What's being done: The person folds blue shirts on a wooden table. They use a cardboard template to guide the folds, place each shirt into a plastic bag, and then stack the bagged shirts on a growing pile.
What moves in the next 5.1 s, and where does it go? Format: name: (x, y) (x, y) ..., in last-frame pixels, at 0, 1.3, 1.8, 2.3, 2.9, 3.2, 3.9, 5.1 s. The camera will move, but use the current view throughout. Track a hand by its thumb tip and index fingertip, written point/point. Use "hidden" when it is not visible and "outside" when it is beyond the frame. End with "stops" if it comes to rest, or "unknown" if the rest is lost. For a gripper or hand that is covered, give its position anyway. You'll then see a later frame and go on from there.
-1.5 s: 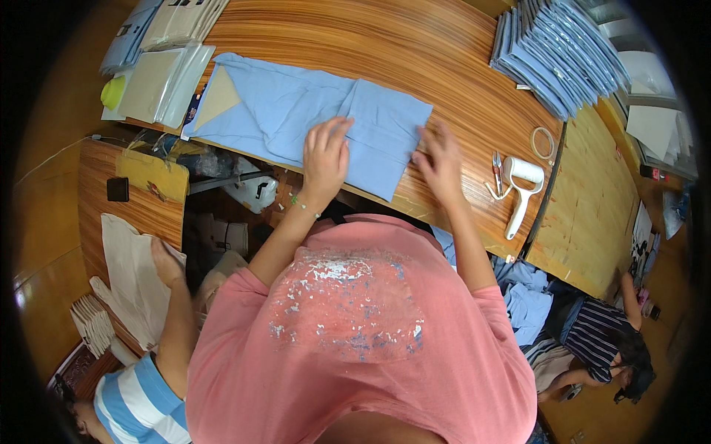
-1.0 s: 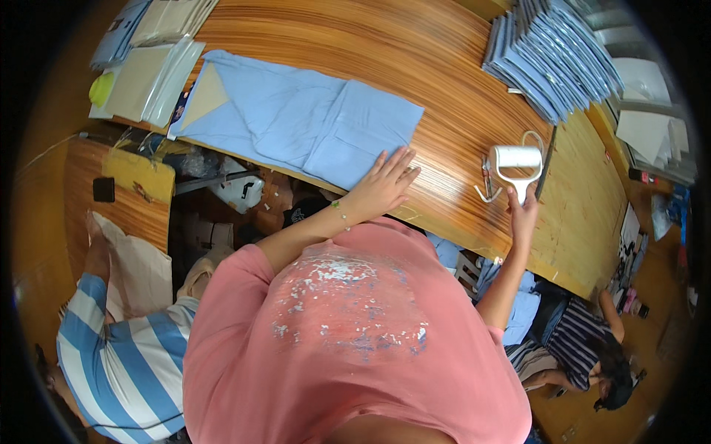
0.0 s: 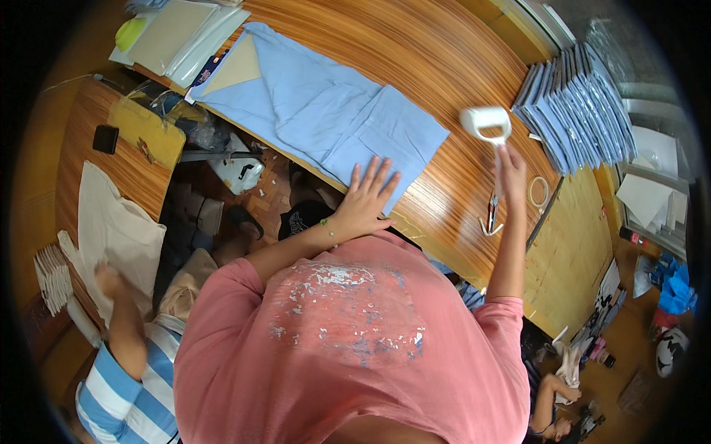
light blue shirt: (322, 114) (326, 133) (317, 112) (316, 113) (315, 112) (312, 111) (311, 102) (307, 99)
white lint roller: (490, 131) (511, 138) stops
left hand: (396, 222)/(400, 175) (365, 221)/(383, 206) (244, 96)/(251, 91) (249, 103)/(247, 101) (236, 94)/(245, 93) (229, 92)/(236, 96) (295, 91)/(292, 75) (292, 97)/(291, 85)
right hand: (496, 145)/(491, 142) (442, 180)/(423, 179) (337, 58)/(338, 46) (324, 48)/(322, 51) (320, 45)/(316, 45) (317, 47)/(315, 40) (317, 38)/(316, 29) (341, 146)/(343, 146)

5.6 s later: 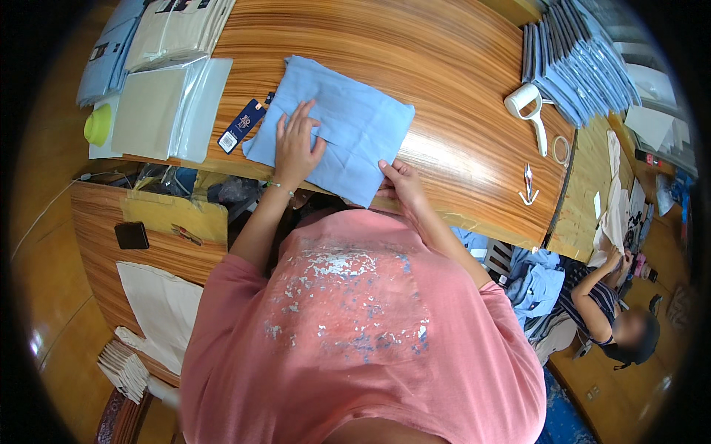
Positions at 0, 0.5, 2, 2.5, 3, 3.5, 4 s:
left hand: (318, 135)/(316, 124) (369, 141)/(367, 133) (337, 179)/(338, 179) (377, 140)/(371, 136) (368, 133)/(361, 132) (366, 131)/(363, 132) (347, 158)/(347, 153)
right hand: (382, 160)/(375, 165) (381, 160)/(373, 163) (383, 161)/(377, 168) (391, 143)/(390, 138) (387, 144)/(387, 138) (388, 144)/(386, 139) (396, 122)/(395, 117)

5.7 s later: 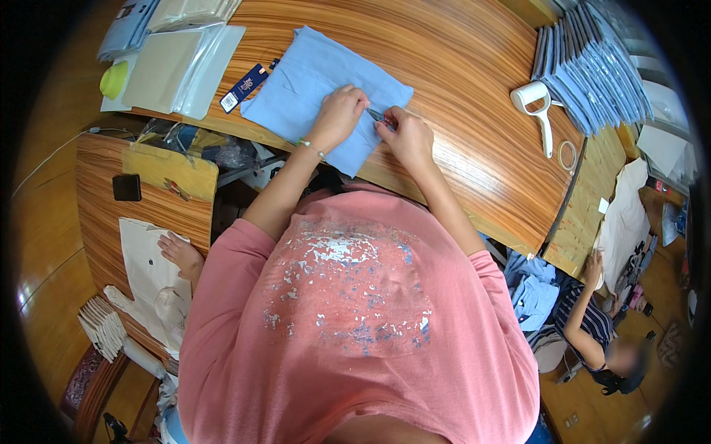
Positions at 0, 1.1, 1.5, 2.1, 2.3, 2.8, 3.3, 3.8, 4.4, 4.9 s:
light blue shirt: (327, 98) (327, 98) (322, 99) (384, 73) (437, 88) (402, 120) (406, 120) (405, 123) (410, 117) (410, 117)
small thread snips: (381, 118) (533, 163) (547, 175) stops
navy and white hang tag: (243, 88) (243, 88) (243, 88) (243, 88) (243, 88) (243, 88) (243, 88) (243, 88) (413, 124) (436, 157)
left hand: (366, 103)/(362, 104) (350, 97)/(347, 103) (277, 124)/(262, 118) (315, 60)/(308, 43) (351, 91)/(367, 79) (336, 142)/(333, 137) (341, 153)/(340, 145) (340, 155)/(332, 140) (400, 131)/(402, 122) (390, 168)/(390, 167)
right hand: (379, 126)/(387, 119) (521, 150)/(533, 154) (337, 50)/(344, 40) (447, 46)/(446, 36) (502, 131)/(507, 105) (438, 186)/(441, 182) (429, 186)/(434, 182) (427, 198)/(434, 189) (425, 155)/(422, 152) (439, 159)/(437, 159)

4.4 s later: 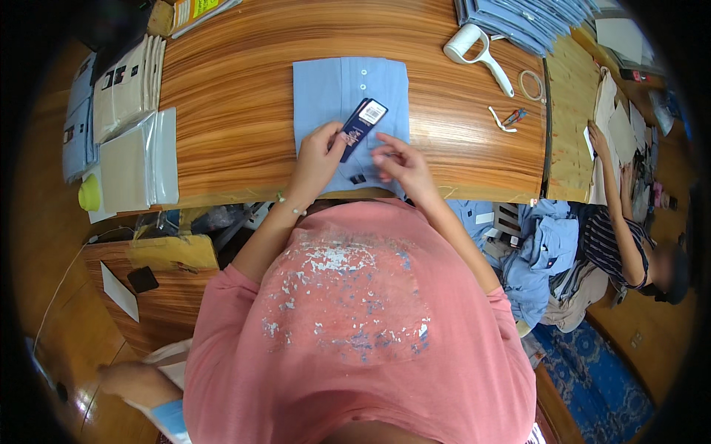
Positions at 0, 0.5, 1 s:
navy and white hang tag: (361, 125) (391, 149) (396, 148)
left hand: (347, 141)/(345, 131) (353, 180)/(353, 178) (355, 175)/(353, 173)
right hand: (378, 155)/(375, 152) (395, 151)/(393, 152) (400, 151)/(397, 152)

